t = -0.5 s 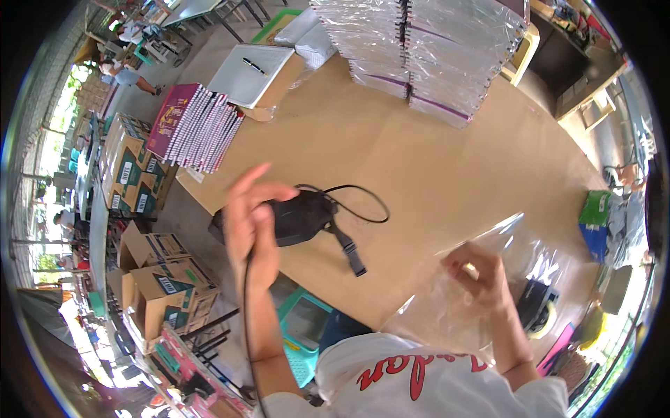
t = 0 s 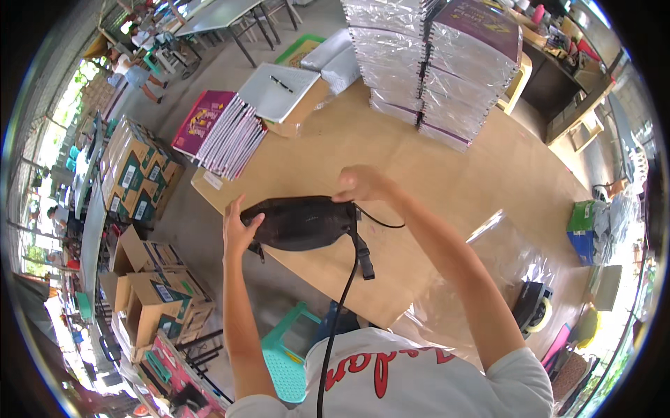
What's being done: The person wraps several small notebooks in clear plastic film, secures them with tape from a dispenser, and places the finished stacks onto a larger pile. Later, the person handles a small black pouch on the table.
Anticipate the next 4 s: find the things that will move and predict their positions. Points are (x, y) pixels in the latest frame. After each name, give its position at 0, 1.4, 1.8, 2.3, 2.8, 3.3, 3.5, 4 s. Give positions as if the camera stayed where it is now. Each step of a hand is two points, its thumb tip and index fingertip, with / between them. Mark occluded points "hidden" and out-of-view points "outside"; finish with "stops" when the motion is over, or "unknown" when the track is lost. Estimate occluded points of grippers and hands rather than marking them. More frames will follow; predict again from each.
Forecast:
black zippered waist pouch: (299, 223) (312, 212) (326, 214) (326, 211) (338, 223) (335, 237) stops
left hand: (258, 220)/(241, 197) (367, 223)/(372, 215) (384, 237)/(380, 227) (376, 210)/(381, 201) (266, 229)/(265, 222) (312, 251)/(315, 232) (313, 250)/(314, 228) (304, 242)/(309, 223)
right hand: (337, 200)/(344, 185) (417, 259)/(419, 256) (403, 256)/(405, 250) (374, 238)/(384, 223) (380, 239)/(390, 232) (350, 251)/(349, 244) (352, 246)/(349, 236) (351, 259)/(347, 246)

